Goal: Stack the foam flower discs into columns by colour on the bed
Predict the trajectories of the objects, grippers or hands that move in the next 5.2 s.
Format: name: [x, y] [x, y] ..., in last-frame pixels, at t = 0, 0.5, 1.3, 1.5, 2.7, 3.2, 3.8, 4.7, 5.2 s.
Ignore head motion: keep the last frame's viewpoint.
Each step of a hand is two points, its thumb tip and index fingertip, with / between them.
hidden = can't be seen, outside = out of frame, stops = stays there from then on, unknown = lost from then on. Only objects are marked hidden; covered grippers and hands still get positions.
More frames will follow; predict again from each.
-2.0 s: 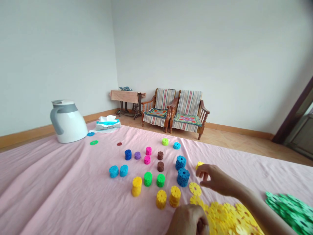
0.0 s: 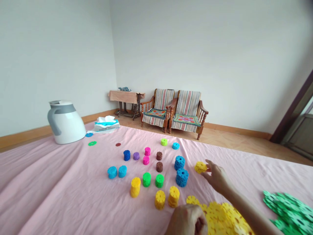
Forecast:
yellow flower disc: hidden hidden [213, 196] [214, 197] [202, 164] stops
right hand: [203, 172]/[203, 161] [210, 178]/[213, 183] [215, 193]/[216, 194] [218, 190]/[218, 191] [203, 166]/[203, 163] [201, 166]/[201, 163] [208, 173]/[194, 161] [211, 171]/[196, 161] [207, 173]/[193, 161]

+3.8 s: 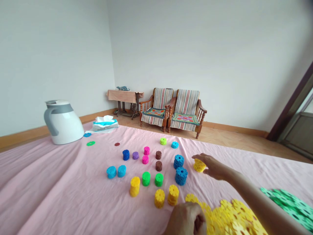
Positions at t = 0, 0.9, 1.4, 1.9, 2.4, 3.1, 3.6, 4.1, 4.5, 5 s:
left hand: [198, 230]/[202, 229] [198, 232]/[203, 229] [198, 232]/[202, 230] [197, 230]/[202, 229] [198, 230]/[202, 229] [199, 232]/[201, 229] [199, 232]/[202, 229] [198, 231]/[203, 231] [197, 225]/[205, 224] outside/[218, 229]
right hand: [207, 171]/[193, 159] [210, 170]/[195, 159] [206, 172]/[192, 159] [200, 172]/[193, 167] [202, 174]/[191, 161] [203, 169]/[195, 161] [203, 168]/[196, 161] [209, 161]/[203, 157] [214, 191]/[209, 190] [216, 215]/[212, 219]

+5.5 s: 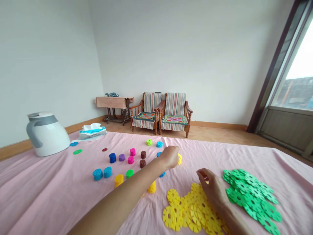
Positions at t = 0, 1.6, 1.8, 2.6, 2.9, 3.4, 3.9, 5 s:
left hand: [177, 157]/[179, 155] [182, 159]/[179, 155] [178, 161]/[182, 151] [178, 163]/[184, 158] [179, 163]/[184, 160] [178, 163]/[184, 160] [185, 165]/[189, 163] [181, 223]/[184, 209]
right hand: [198, 172]/[197, 177] [200, 174]/[198, 178] [200, 174]/[198, 178] [200, 175]/[198, 179] [200, 176]/[197, 179] [200, 176]/[197, 180] [193, 184]/[192, 180] [211, 209]/[210, 206]

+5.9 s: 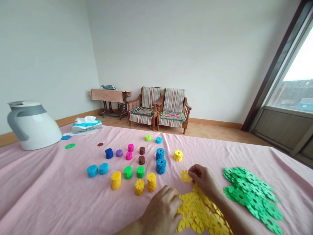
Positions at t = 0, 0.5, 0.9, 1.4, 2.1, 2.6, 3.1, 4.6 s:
yellow flower disc: hidden [173, 193] [173, 193] [176, 195] [189, 180] hidden hidden hidden
left hand: [180, 216]/[184, 212] [175, 221]/[176, 209] [169, 221]/[172, 213] [168, 225]/[176, 215] [186, 187]/[189, 181] [186, 185]/[188, 180] [183, 175]/[187, 173] [169, 210]/[170, 214]
right hand: [189, 172]/[189, 175] [202, 186]/[199, 182] [203, 190]/[202, 189] [200, 175]/[199, 177] [207, 172]/[203, 173] [206, 171]/[204, 174] [200, 179]/[200, 181] [183, 167]/[184, 170]

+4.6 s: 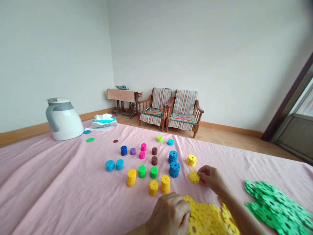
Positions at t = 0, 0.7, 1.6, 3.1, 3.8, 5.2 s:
yellow flower disc: [188, 201] [189, 202] [194, 175] hidden hidden hidden
yellow flower disc: hidden hidden [190, 205] [194, 175] [194, 176] hidden
yellow flower disc: hidden hidden hidden [197, 210] [195, 207] [193, 173]
yellow flower disc: [180, 221] [180, 221] [180, 221] [180, 221] [180, 221] [174, 217]
left hand: [183, 215]/[185, 220] [173, 216]/[177, 220] [174, 216]/[177, 221] [171, 219]/[175, 220] [171, 217]/[177, 221] [162, 186]/[168, 202]
right hand: [198, 173]/[199, 176] [195, 219]/[186, 200] [194, 179]/[195, 174] [194, 178]/[193, 171] [201, 214]/[194, 204] [186, 231]/[171, 210]

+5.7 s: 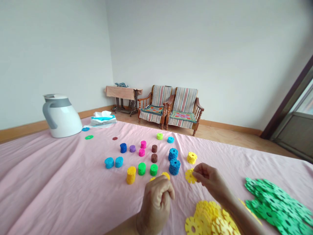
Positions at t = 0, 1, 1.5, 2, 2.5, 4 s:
yellow flower disc: [191, 176] [179, 180] [182, 185] [179, 182] [181, 185] [182, 184]
left hand: [164, 188]/[170, 202] [178, 183]/[173, 197] [180, 187]/[175, 202] [177, 183]/[171, 198] [178, 188]/[173, 202] [180, 187]/[180, 182]
right hand: [193, 174]/[195, 177] [180, 183]/[183, 188] [183, 187]/[182, 194] [184, 190]/[179, 194] [181, 193]/[185, 199] [183, 183]/[184, 182]

